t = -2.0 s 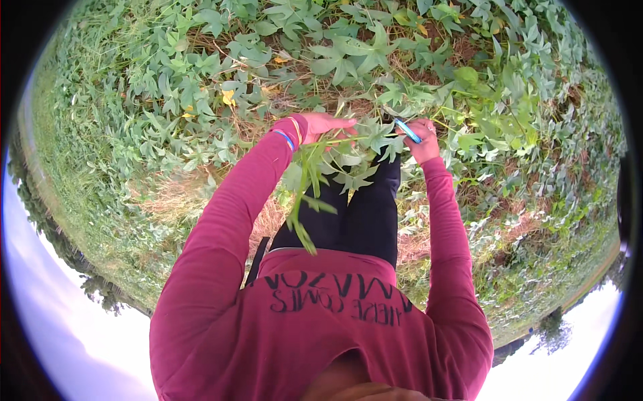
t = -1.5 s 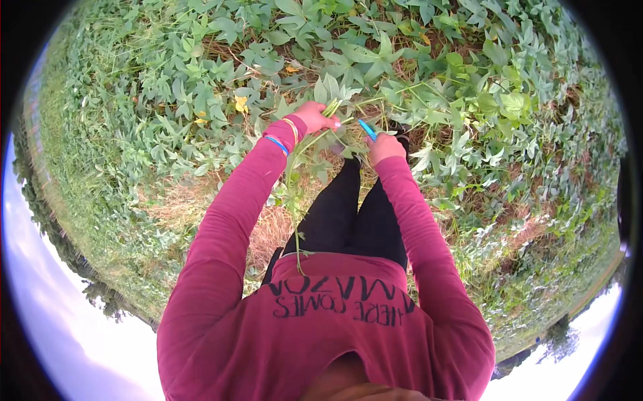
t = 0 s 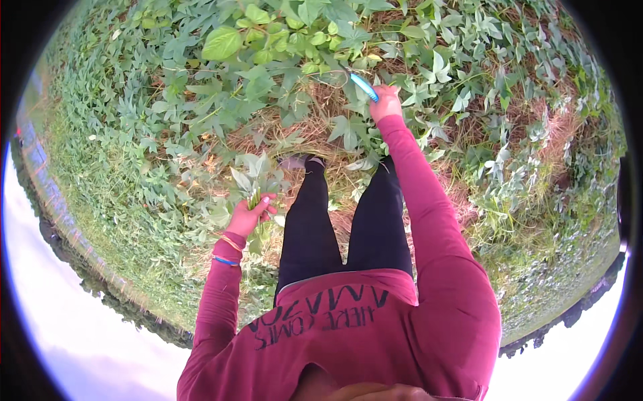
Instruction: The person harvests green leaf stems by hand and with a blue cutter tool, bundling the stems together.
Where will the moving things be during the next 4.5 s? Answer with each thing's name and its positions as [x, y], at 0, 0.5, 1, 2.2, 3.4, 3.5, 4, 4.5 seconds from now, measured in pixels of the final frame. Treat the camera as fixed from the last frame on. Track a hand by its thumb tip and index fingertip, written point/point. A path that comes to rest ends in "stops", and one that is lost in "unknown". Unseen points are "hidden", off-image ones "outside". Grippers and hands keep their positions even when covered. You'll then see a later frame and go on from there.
blue utility knife: [364, 86] [447, 173] [434, 113] [388, 140] [481, 152] [467, 118] [444, 116] [486, 116]
bundle of green leaf stems: [255, 200] [406, 136] [407, 155] [333, 189] [439, 158] [419, 163] [424, 102] [445, 92]
left hand: [268, 197]/[274, 195] [421, 130]/[419, 127] [419, 137]/[420, 139] [337, 193]/[334, 200] [444, 151]/[440, 145] [426, 158]/[422, 153] [435, 101]/[430, 99] [459, 79]/[455, 77]
right hand: [376, 100]/[372, 91] [447, 165]/[449, 154] [430, 123]/[425, 131] [391, 151]/[392, 142] [471, 147]/[472, 143] [454, 117]/[454, 114] [432, 109]/[430, 108] [483, 115]/[481, 116]

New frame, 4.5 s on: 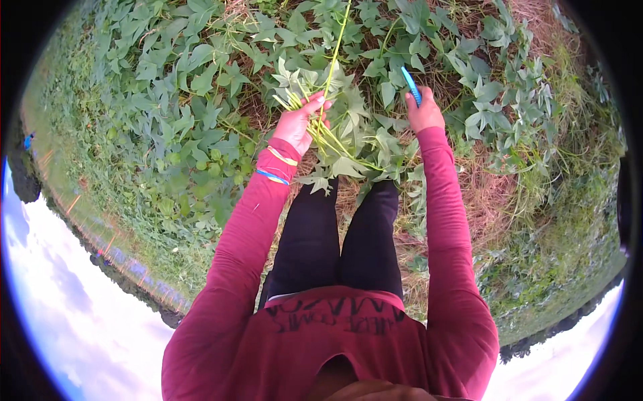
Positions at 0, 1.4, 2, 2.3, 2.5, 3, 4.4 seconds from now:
blue utility knife: [411, 85] [340, 53] [340, 50] [341, 80] [332, 87] [400, 43] [383, 135]
bundle of green leaf stems: [321, 125] [276, 142] [306, 104] [311, 84] [342, 63] [333, 98] [354, 177]
left hand: [322, 99]/[326, 94] [277, 130]/[283, 126] [313, 94]/[316, 91] [326, 68]/[327, 67] [358, 61]/[357, 58] [335, 72]/[340, 71] [366, 167]/[368, 162]
right hand: [401, 90]/[408, 88] [335, 68]/[338, 65] [336, 64]/[338, 59] [352, 92]/[348, 76] [346, 96]/[342, 81] [397, 48]/[404, 51] [379, 146]/[382, 138]

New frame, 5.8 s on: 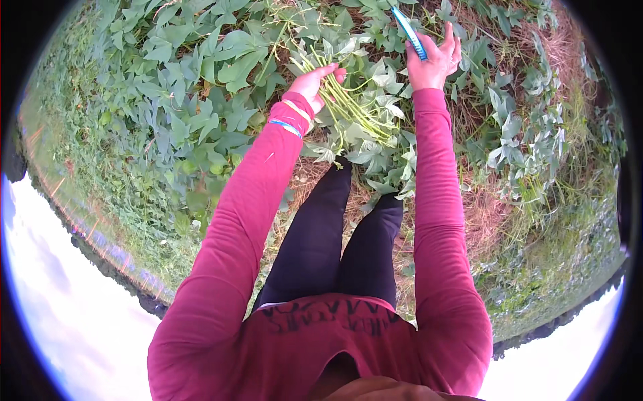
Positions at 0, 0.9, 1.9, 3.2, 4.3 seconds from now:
blue utility knife: [408, 33] [391, 41] [458, 118] [412, 100] [536, 128]
bundle of green leaf stems: [339, 100] [326, 78] [382, 201] [315, 234] [303, 239]
left hand: [331, 67]/[337, 66] [320, 40]/[325, 41] [395, 191]/[395, 191] [325, 251]/[328, 249] [312, 249]/[315, 241]
right hand: [411, 49]/[414, 36] [386, 50]/[391, 48] [449, 124]/[448, 119] [401, 108]/[402, 105] [521, 141]/[527, 135]

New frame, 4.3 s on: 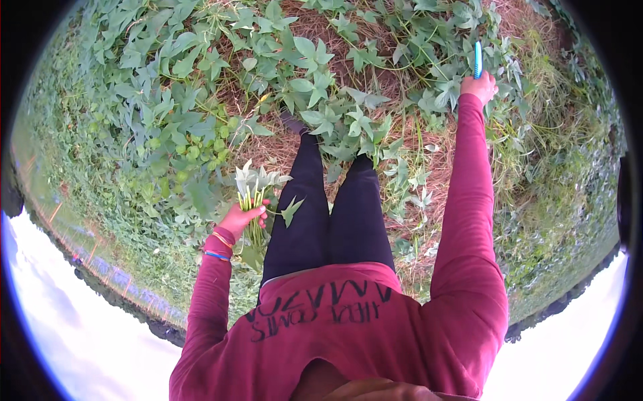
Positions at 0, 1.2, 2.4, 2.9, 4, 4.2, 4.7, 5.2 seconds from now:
blue utility knife: [478, 59] [324, 43] [361, 105] [199, 91] outside [471, 33] [346, 0] [378, 6]
bundle of green leaf stems: [253, 203] [252, 121] [314, 112] [223, 142] outside [266, 39] [288, 104] [290, 132]
left hand: [262, 210]/[267, 205] [238, 91]/[245, 86] [320, 95]/[317, 70] [248, 152]/[252, 135] outside [279, 50]/[275, 54] [307, 106]/[307, 111] [305, 137]/[306, 139]
right hand: [465, 77]/[471, 70] [318, 48]/[334, 45] [357, 112]/[358, 104] [221, 109]/[220, 98] outside [466, 40]/[468, 36] [339, 14]/[338, 13] [370, 16]/[371, 11]

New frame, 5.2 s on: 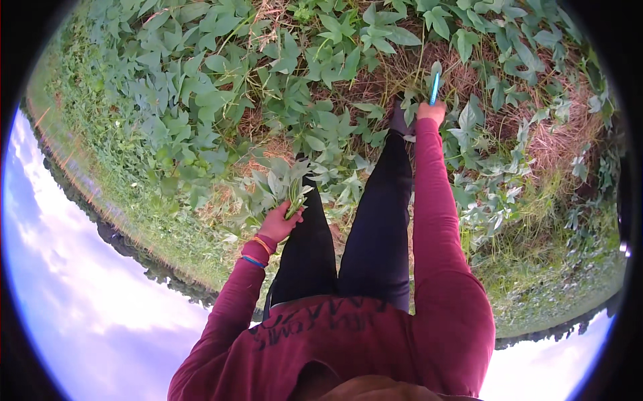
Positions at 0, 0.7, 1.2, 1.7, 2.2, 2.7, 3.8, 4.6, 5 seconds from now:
blue utility knife: [434, 88] [383, 95] [479, 98] [455, 92] [476, 134] [512, 201] [297, 10] [501, 102] [490, 92]
bundle of green leaf stems: [289, 198] [314, 126] [366, 150] [366, 162] [380, 190] [473, 176] [311, 171] [369, 127] [392, 117]
left hand: [300, 212]/[300, 209] [332, 116]/[334, 112] [380, 118]/[382, 113] [384, 150]/[382, 141] [402, 179]/[402, 166] [497, 174]/[494, 151] [323, 168]/[329, 168] [399, 135]/[396, 124] [427, 150]/[408, 127]
right hand: [419, 95]/[424, 89] [372, 109]/[370, 96] [474, 104]/[479, 111] [462, 108]/[464, 111] [462, 130]/[458, 117] [498, 201]/[502, 186] [318, 11]/[314, 7] [494, 116]/[505, 125] [475, 97]/[468, 96]

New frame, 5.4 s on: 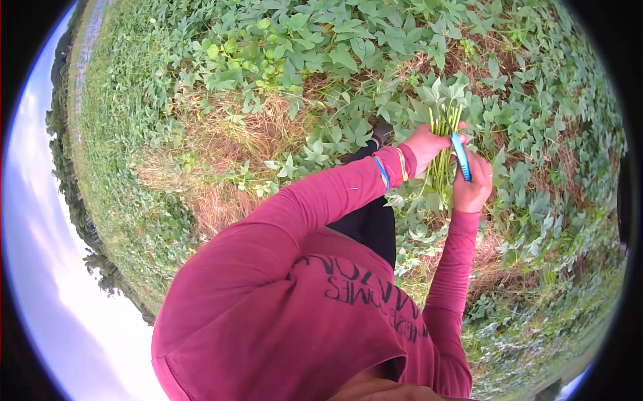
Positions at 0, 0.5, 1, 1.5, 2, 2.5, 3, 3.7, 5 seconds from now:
blue utility knife: [460, 155] [441, 72] [290, 71] [306, 102] [299, 93] [305, 73] [302, 38] [273, 33] [437, 55]
bundle of green leaf stems: [441, 140] [306, 93] [282, 106] [311, 114] [300, 134] [298, 122] [289, 42] [243, 51] [345, 106]
left hand: [458, 136]/[461, 129] [336, 105]/[339, 100] [290, 95]/[295, 98] [317, 96]/[317, 108] [309, 126]/[310, 131] [312, 113]/[310, 120] [284, 30]/[289, 30] [234, 38]/[242, 37] [365, 122]/[366, 124]
right hand: [467, 159]/[472, 147] [419, 81]/[427, 71] [305, 71]/[299, 68] [315, 104]/[310, 100] [307, 89]/[313, 87] [300, 81]/[304, 83] [315, 42]/[297, 23] [276, 36]/[275, 31] [438, 66]/[439, 67]

